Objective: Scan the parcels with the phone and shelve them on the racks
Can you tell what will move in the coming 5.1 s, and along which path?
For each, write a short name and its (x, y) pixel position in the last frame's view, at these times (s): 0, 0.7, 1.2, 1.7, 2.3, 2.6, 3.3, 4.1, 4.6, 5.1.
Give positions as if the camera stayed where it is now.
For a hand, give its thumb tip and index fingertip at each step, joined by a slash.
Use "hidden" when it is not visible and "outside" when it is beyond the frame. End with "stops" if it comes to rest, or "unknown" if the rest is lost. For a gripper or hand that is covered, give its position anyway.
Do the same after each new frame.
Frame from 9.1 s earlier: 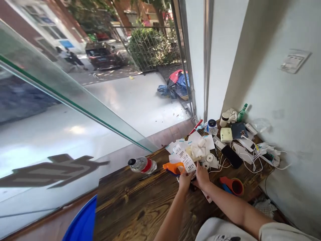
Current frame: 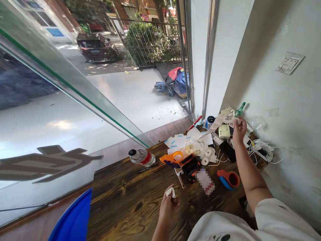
strip of printed number labels: (221, 122) (199, 143) stops
white label paper roll: (209, 154) (209, 152) (210, 166) (201, 173) (209, 183) (205, 167) (191, 164) stops
small white paper roll remnant: hidden (188, 175) (200, 165) (190, 174) (202, 182) (187, 173) hidden hidden hidden hidden
right hand: (235, 119)/(235, 117) (204, 153)/(204, 150) (208, 161)/(205, 161) (212, 171)/(207, 168) (204, 177)/(204, 180) (203, 166)/(201, 166) (189, 166)/(188, 163) (192, 169)/(193, 169) stops

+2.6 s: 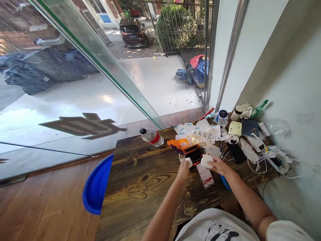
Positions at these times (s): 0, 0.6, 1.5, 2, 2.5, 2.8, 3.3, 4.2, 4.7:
white label paper roll: (207, 161) (194, 155) (195, 155) (195, 155) (195, 155) hidden hidden hidden hidden
left hand: (187, 159)/(190, 161) (189, 158)/(190, 158) (190, 157)/(193, 154) (192, 159)/(193, 154) (190, 155)/(191, 147) (189, 162)/(195, 157) (190, 164)/(195, 160) stops
right hand: (205, 160)/(203, 159) (192, 156)/(191, 153) (194, 160)/(195, 160) (195, 160)/(196, 160) (194, 158)/(195, 158) (198, 160)/(198, 159) (199, 159)/(198, 155) (199, 161)/(200, 159) (200, 160)/(198, 157)

